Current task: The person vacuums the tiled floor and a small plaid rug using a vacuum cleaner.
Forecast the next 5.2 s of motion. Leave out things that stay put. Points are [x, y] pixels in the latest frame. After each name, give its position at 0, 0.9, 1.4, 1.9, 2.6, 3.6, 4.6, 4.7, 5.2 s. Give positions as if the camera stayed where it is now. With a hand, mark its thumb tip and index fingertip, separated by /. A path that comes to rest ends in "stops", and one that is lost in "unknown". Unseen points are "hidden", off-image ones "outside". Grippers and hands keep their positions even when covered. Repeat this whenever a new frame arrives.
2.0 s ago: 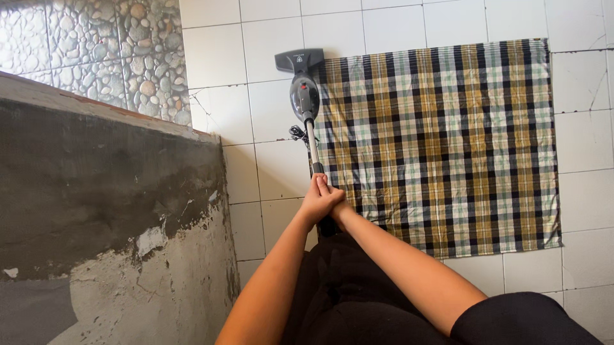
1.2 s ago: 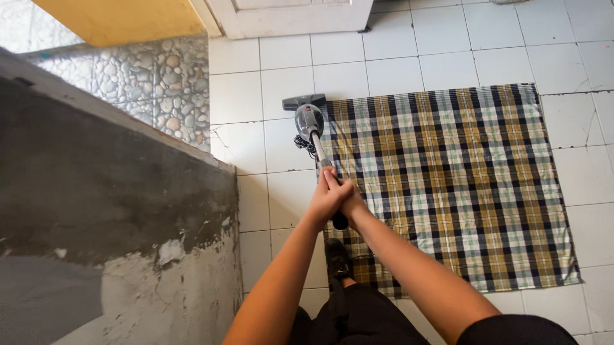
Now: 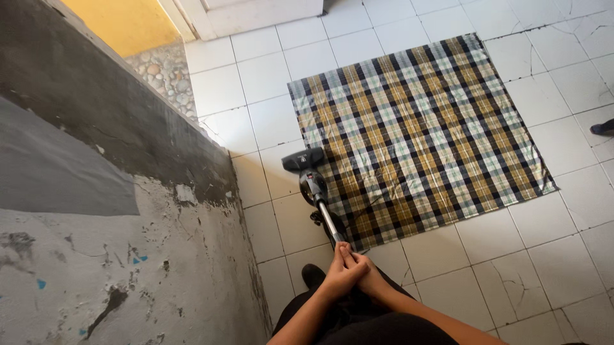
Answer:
gray and black stick vacuum cleaner: [315, 193] [295, 128] [288, 94] [283, 93] [293, 170] [282, 162] [287, 193] [287, 208] [282, 211]
left hand: [363, 262]/[353, 249] [336, 189]/[326, 184] [327, 147]/[317, 146] [320, 141]/[309, 139] [337, 225]/[324, 219] [333, 211]/[319, 207] [335, 250]/[321, 241] [335, 265]/[319, 254] [333, 270]/[314, 258]
right hand: [342, 247]/[341, 268] [321, 182]/[317, 199] [311, 141]/[307, 160] [304, 140]/[303, 160] [313, 219]/[311, 237] [312, 211]/[311, 227] [312, 249]/[311, 262] [314, 263]/[312, 274] [310, 266]/[307, 277]

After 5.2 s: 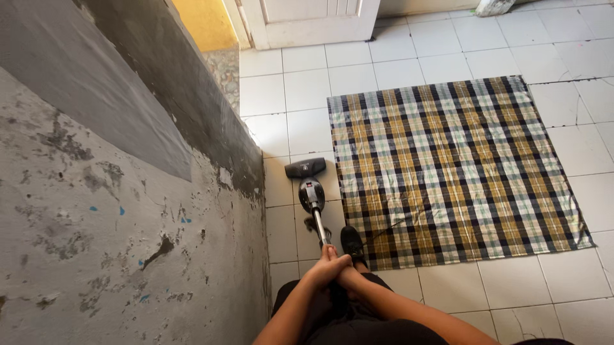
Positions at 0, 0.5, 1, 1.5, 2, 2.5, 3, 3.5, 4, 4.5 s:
gray and black stick vacuum cleaner: [313, 200] [312, 169] [312, 163] [305, 218] [301, 235] [313, 182] [341, 165] [342, 156] [312, 157] [333, 163]
left hand: [350, 260]/[333, 248] [353, 228]/[339, 222] [355, 214]/[342, 211] [346, 271]/[330, 262] [345, 279]/[341, 282] [371, 221]/[354, 220] [424, 147]/[394, 159] [413, 115]/[394, 131] [374, 119]/[358, 132] [394, 97]/[376, 117]
right hand: [329, 254]/[324, 266] [335, 226]/[330, 239] [334, 220]/[329, 231] [324, 269]/[320, 276] [322, 266]/[316, 273] [342, 227]/[342, 240] [396, 170]/[401, 178] [396, 141]/[405, 147] [359, 143]/[370, 148] [377, 123]/[391, 128]

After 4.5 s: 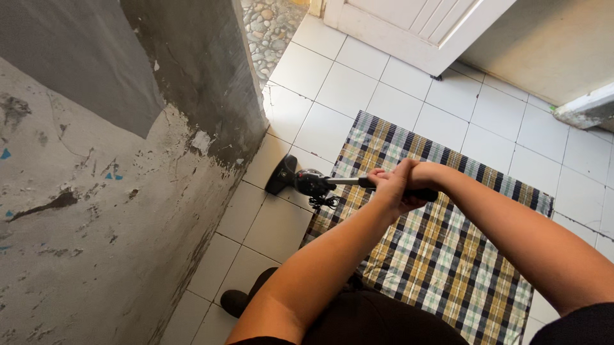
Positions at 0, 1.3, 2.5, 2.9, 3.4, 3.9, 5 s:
gray and black stick vacuum cleaner: [318, 184] [301, 217] [291, 223] [314, 247] [297, 245] [287, 255] [272, 261]
left hand: [417, 162]/[388, 168] [396, 211]/[370, 210] [388, 243]/[366, 235] [423, 251]/[400, 250] [395, 268]/[369, 258] [394, 288]/[366, 275] [381, 300]/[353, 288]
right hand: [386, 173]/[397, 187] [370, 216]/[380, 226] [360, 250]/[367, 251] [387, 270]/[394, 267] [385, 267]/[375, 253] [375, 282]/[372, 267] [363, 293]/[355, 278]

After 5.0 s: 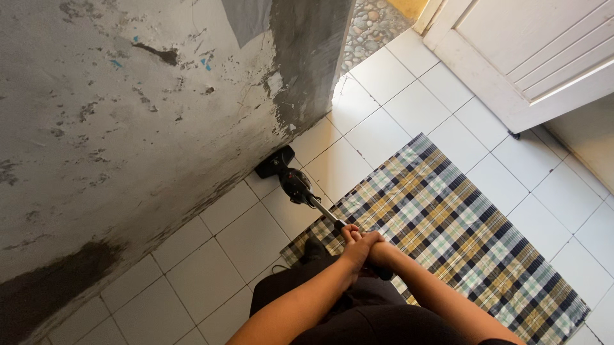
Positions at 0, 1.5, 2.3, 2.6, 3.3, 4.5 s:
gray and black stick vacuum cleaner: [299, 188] [285, 216] [302, 239] [300, 258] [269, 239] [274, 247]
left hand: [383, 236]/[360, 228] [355, 267]/[341, 257] [382, 266]/[377, 271] [385, 292]/[383, 294] [337, 306]/[321, 289] [353, 302]/[344, 293]
right hand: [359, 260]/[357, 247] [340, 277]/[338, 264] [354, 268]/[358, 267] [352, 284]/[354, 290] [324, 305]/[321, 296] [338, 303]/[335, 288]

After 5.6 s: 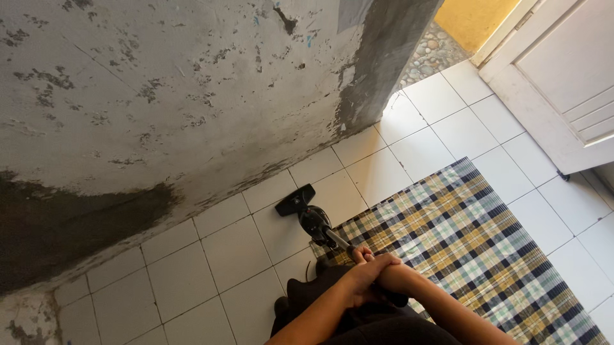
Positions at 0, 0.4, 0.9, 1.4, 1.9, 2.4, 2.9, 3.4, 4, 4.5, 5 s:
gray and black stick vacuum cleaner: [318, 225] [317, 231] [303, 240] [299, 251] [277, 281] [282, 291] [288, 307] [292, 336] [290, 319] [281, 294] [279, 325]
left hand: [395, 259]/[386, 265] [396, 271]/[381, 273] [381, 293]/[364, 285] [372, 316]/[351, 299] [351, 340]/[343, 335] outside outside outside outside outside outside
right hand: [367, 277]/[365, 265] [369, 290]/[366, 275] [362, 310]/[356, 292] [358, 310]/[349, 296] [322, 332]/[321, 335] outside outside outside outside outside outside

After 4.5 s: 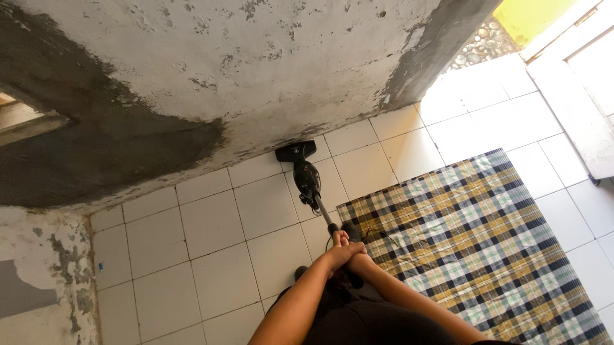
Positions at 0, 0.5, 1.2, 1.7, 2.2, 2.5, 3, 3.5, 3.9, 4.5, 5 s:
gray and black stick vacuum cleaner: [309, 182] [313, 193] [327, 187] [328, 167] [325, 177] [307, 216] [314, 193] [312, 172] [312, 181] [313, 224] [310, 192]
left hand: [364, 250]/[349, 236] [377, 233]/[358, 223] [393, 240]/[373, 231] [393, 226]/[374, 220] [387, 224]/[360, 213] [382, 254]/[353, 244] [379, 238]/[355, 230] [373, 236]/[352, 227] [374, 250]/[352, 237] [387, 264]/[360, 251] [377, 250]/[354, 239]
right hand: [353, 263]/[349, 253] [347, 238]/[344, 237] [368, 264]/[367, 254] [374, 245]/[372, 231] [353, 238]/[352, 240] [343, 257]/[338, 260] [349, 248]/[344, 245] [347, 258]/[341, 252] [345, 266]/[340, 259] [352, 264]/[347, 262] [359, 272]/[362, 262]

